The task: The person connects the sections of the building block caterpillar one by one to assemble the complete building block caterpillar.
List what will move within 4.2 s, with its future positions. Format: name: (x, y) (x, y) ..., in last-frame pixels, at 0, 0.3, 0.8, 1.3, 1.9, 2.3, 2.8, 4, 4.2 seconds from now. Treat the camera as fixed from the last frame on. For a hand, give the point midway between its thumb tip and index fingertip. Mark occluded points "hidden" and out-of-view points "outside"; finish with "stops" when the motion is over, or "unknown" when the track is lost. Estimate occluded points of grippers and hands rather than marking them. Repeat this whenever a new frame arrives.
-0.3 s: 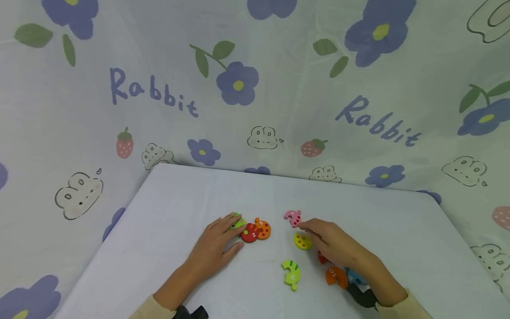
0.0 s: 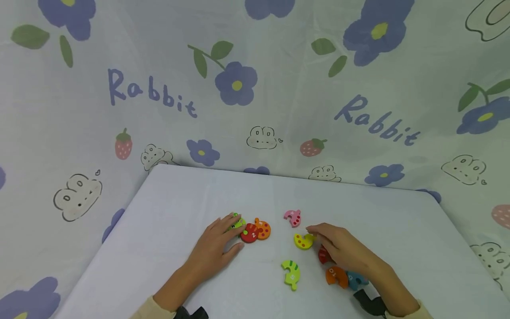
right hand: (308, 237) (320, 238) (324, 246) (327, 246) (339, 235) (344, 237) (344, 248) (346, 254) (346, 254)

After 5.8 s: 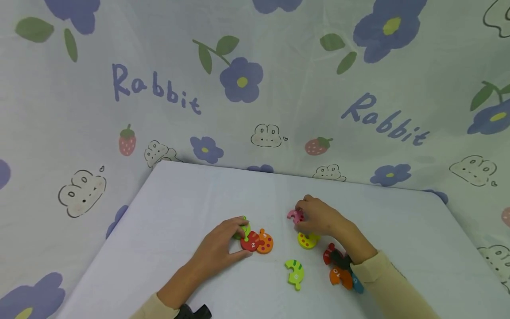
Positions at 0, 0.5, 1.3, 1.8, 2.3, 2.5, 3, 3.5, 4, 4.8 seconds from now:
pink spotted caterpillar segment: (296, 216) (298, 217) (290, 218) (277, 219) (270, 221) (268, 222) (265, 224) (264, 227) (265, 228) (267, 231)
right hand: (291, 222) (292, 223) (285, 222) (271, 226) (263, 227) (260, 229) (258, 231) (256, 232) (258, 233) (263, 237)

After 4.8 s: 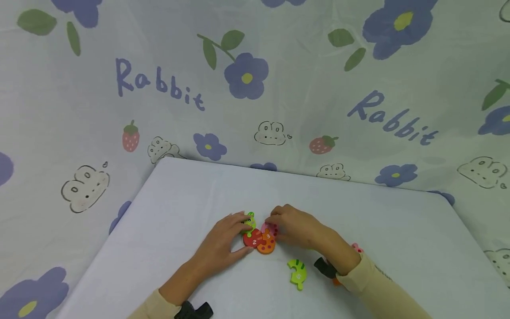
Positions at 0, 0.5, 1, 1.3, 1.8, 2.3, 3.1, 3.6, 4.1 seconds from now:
green striped caterpillar segment: (298, 273) (298, 273) (298, 273) (298, 273) (299, 274) (299, 273) (301, 269) (296, 260) (291, 239)
right hand: (266, 236) (270, 240) (290, 243) (296, 257) (293, 283) (292, 283) (294, 279) (292, 266) (288, 245)

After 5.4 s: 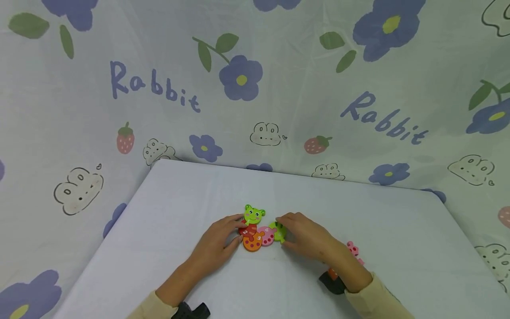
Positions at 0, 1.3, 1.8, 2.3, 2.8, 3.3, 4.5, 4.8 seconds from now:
blue caterpillar segment: (361, 276) (361, 276) (360, 277) (361, 283) (358, 295) (355, 295) (312, 256) (294, 247)
right hand: (275, 237) (332, 256) (346, 282) (349, 287) (354, 293) (351, 300) (303, 261) (287, 252)

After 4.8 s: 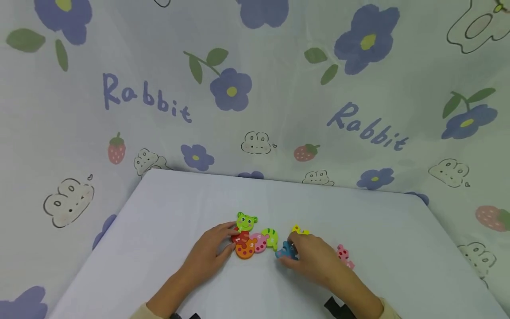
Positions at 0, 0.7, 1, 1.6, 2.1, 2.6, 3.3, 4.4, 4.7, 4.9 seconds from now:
blue caterpillar segment: (286, 252) (276, 247) stops
yellow spotted caterpillar segment: (300, 231) (300, 231) (300, 231) (300, 231) (300, 233) (298, 228) (301, 235) (296, 246) (290, 254) (287, 257)
right hand: (280, 257) (271, 254) (270, 254) (284, 251) (298, 241) (295, 235) (294, 237) (290, 251) (285, 261) (282, 264)

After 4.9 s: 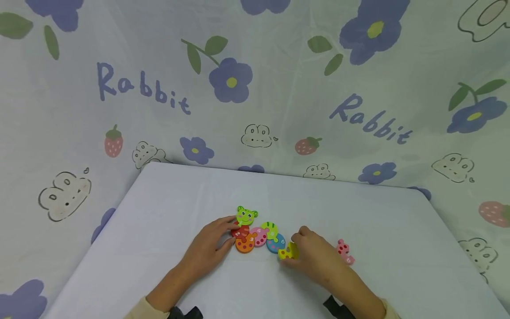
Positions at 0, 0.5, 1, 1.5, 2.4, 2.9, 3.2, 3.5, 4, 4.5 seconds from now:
red striped caterpillar segment: (325, 254) (325, 254) (325, 254) (325, 254) (325, 254) (325, 254) (325, 253) (325, 252) (326, 243) (326, 245)
right hand: (283, 260) (280, 262) (280, 263) (293, 261) (319, 275) (321, 277) (320, 275) (320, 276) (322, 270) (324, 270)

